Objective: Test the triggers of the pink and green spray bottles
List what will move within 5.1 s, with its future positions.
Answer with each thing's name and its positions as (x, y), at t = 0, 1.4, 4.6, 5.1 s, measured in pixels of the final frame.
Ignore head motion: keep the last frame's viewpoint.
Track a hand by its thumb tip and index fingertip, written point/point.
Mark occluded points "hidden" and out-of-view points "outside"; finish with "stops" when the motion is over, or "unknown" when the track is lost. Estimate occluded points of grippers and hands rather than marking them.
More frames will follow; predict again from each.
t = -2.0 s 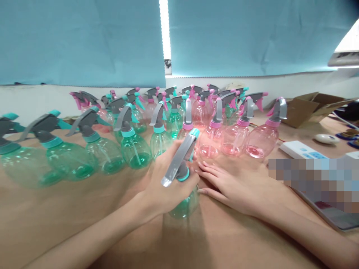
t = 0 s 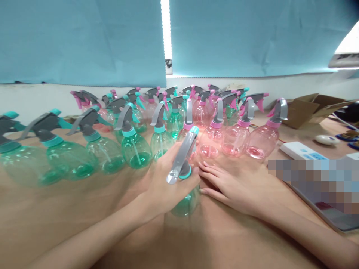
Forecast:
green spray bottle with grey trigger head: (184, 182) (183, 181) outside outside
green spray bottle with grey trigger head: (27, 157) (27, 157) (27, 157) (32, 171)
left hand: (193, 168)/(198, 150) (195, 173)/(197, 166) outside outside
right hand: (201, 192)/(195, 172) (201, 192)/(195, 172) outside/(22, 156) outside/(24, 163)

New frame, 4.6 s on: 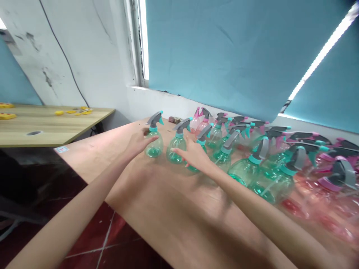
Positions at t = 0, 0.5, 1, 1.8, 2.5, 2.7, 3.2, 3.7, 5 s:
green spray bottle with grey trigger head: (154, 140) (160, 139) (160, 139) (162, 131) stops
green spray bottle with grey trigger head: (177, 144) (178, 145) (178, 146) (185, 179) (301, 243) (311, 241) (326, 235) (327, 233) (333, 232)
left hand: (159, 136)/(154, 132) (166, 134)/(161, 130) (166, 135)/(160, 129) (195, 177)/(185, 155) outside/(346, 216) outside outside outside outside/(356, 218)
right hand: (172, 148)/(182, 135) (173, 141)/(178, 138) (173, 144)/(178, 139) (183, 187)/(185, 173) (309, 268)/(303, 235) outside/(312, 230) outside/(315, 240) outside/(303, 230) (331, 260)/(309, 229)

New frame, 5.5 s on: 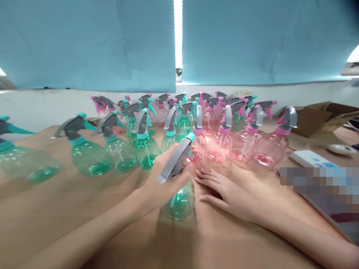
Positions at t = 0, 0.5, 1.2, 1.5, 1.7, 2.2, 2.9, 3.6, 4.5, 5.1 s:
left hand: (189, 167)/(179, 166) (192, 166)/(185, 165) (192, 169)/(192, 161) (193, 168)/(192, 162) (194, 168)/(195, 158) (193, 168)/(194, 157) (189, 171)/(191, 163) (186, 167)/(183, 166) stops

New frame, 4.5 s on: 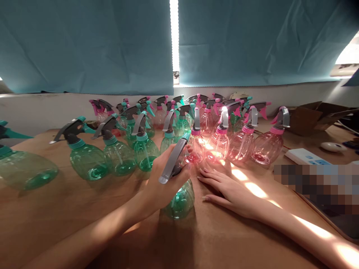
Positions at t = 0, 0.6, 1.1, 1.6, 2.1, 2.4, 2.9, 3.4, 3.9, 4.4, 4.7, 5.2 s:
left hand: (188, 166)/(184, 165) (187, 165)/(185, 165) (187, 164)/(185, 163) (187, 164)/(188, 160) (188, 165)/(188, 162) (186, 166)/(185, 165) (185, 166)/(185, 168) (186, 165)/(191, 152) stops

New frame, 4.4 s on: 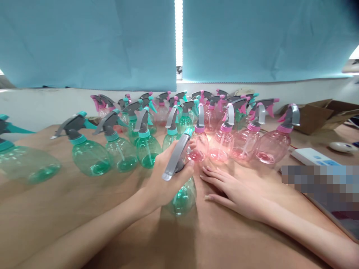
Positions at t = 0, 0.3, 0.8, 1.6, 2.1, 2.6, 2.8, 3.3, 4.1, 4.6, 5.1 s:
left hand: (191, 161)/(196, 149) (192, 161)/(195, 149) (191, 161)/(195, 149) (189, 163)/(188, 162) (188, 164)/(187, 163) (191, 162)/(194, 145) (193, 162)/(195, 146) (193, 165)/(195, 144) (191, 168)/(194, 148) stops

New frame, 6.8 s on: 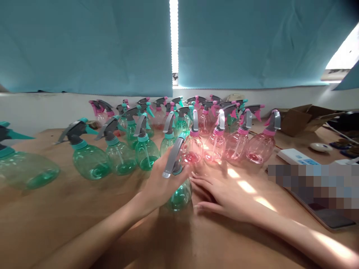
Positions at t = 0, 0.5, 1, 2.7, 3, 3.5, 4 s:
green spray bottle with grey trigger head: (177, 179) (153, 194) (62, 221) hidden (57, 167) stops
green spray bottle with grey trigger head: (90, 155) (90, 155) (90, 155) (87, 165) (83, 169) (77, 225) (142, 224)
left hand: (187, 165)/(188, 150) (168, 183)/(162, 155) (53, 228)/(58, 210) unknown
right hand: (198, 207)/(189, 182) (153, 229)/(152, 188) outside/(68, 206) (68, 162)/(93, 145) (60, 168)/(83, 155) (65, 229)/(77, 217) (142, 246)/(148, 218)

